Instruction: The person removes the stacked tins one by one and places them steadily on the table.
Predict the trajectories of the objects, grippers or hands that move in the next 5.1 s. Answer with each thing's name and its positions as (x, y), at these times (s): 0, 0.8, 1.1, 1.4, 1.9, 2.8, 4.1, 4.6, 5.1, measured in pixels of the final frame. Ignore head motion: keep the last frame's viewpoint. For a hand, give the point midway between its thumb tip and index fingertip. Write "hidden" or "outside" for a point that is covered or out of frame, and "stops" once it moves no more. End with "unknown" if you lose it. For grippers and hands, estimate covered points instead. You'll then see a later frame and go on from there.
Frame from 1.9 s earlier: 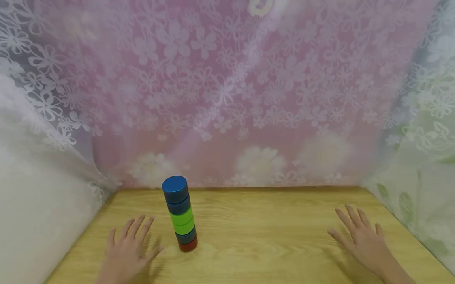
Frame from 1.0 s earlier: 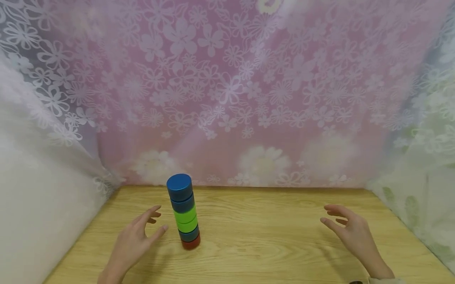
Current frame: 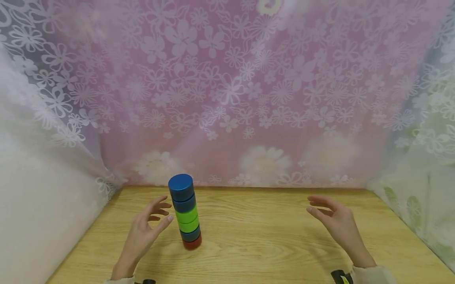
left hand: (176, 205) (186, 204) stops
right hand: (311, 201) (290, 192) (279, 190) (269, 189) (255, 188) (229, 186) (198, 185) (188, 186) (188, 187)

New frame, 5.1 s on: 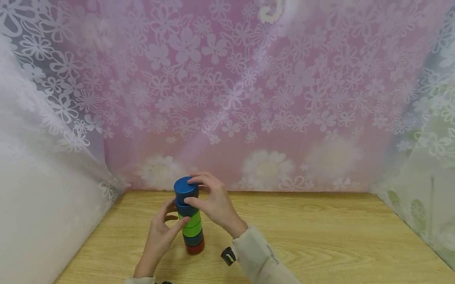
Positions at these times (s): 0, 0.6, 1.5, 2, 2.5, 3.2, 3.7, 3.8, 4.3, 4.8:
blue round tin: (186, 190) (199, 188) (219, 193) (225, 198) (233, 204) (239, 217) (242, 223) (243, 224) (244, 231) (243, 235)
right hand: (191, 190) (204, 189) (224, 195) (230, 201) (237, 207) (243, 219) (246, 225) (246, 227) (248, 233) (248, 237)

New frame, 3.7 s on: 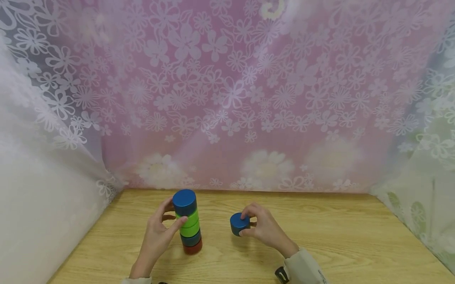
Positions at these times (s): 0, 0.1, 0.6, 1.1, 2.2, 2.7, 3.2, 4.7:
blue round tin: (240, 224) (242, 225) (244, 231) stops
left hand: (188, 206) (187, 206) (188, 206) (188, 205) (188, 206) (192, 212) stops
right hand: (244, 226) (245, 227) (247, 234) (247, 238) (242, 218) (235, 204) (227, 201) (203, 194)

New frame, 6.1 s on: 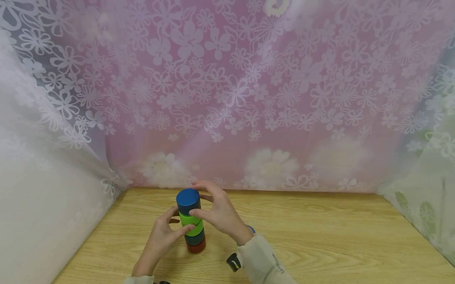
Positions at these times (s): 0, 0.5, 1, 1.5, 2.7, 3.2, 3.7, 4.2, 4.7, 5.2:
blue round tin: (188, 201) (188, 202) (191, 200) (199, 199) (229, 202) (237, 205) (241, 209) (249, 213) (254, 218) (259, 222)
right hand: (195, 199) (192, 200) (195, 203) (203, 203) (233, 205) (240, 208) (244, 213) (252, 217) (258, 222) (263, 226)

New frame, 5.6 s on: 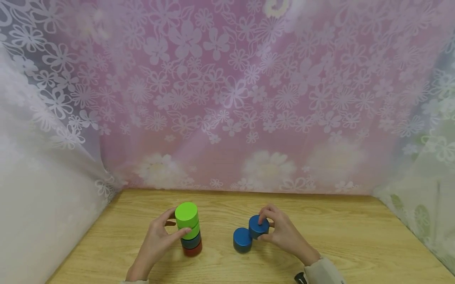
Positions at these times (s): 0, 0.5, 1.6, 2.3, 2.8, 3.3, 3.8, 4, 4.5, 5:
blue round tin: (259, 227) (261, 230) (262, 235) (263, 239) stops
right hand: (263, 231) (265, 234) (267, 240) (267, 243) (266, 246) (262, 241) (255, 225) (253, 220) (247, 213) (235, 206)

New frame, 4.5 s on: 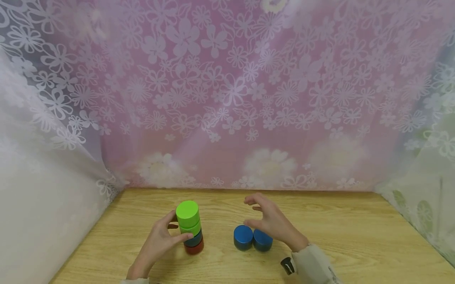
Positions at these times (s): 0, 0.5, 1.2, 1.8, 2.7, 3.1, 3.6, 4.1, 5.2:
lime green round tin: (188, 213) (188, 213) (188, 213) (188, 213) (188, 213) (188, 213) (188, 213) (190, 212) (207, 211)
right hand: (247, 211) (236, 204) (220, 205) (210, 206) (199, 209) (197, 210) (192, 213) (194, 214) (210, 216)

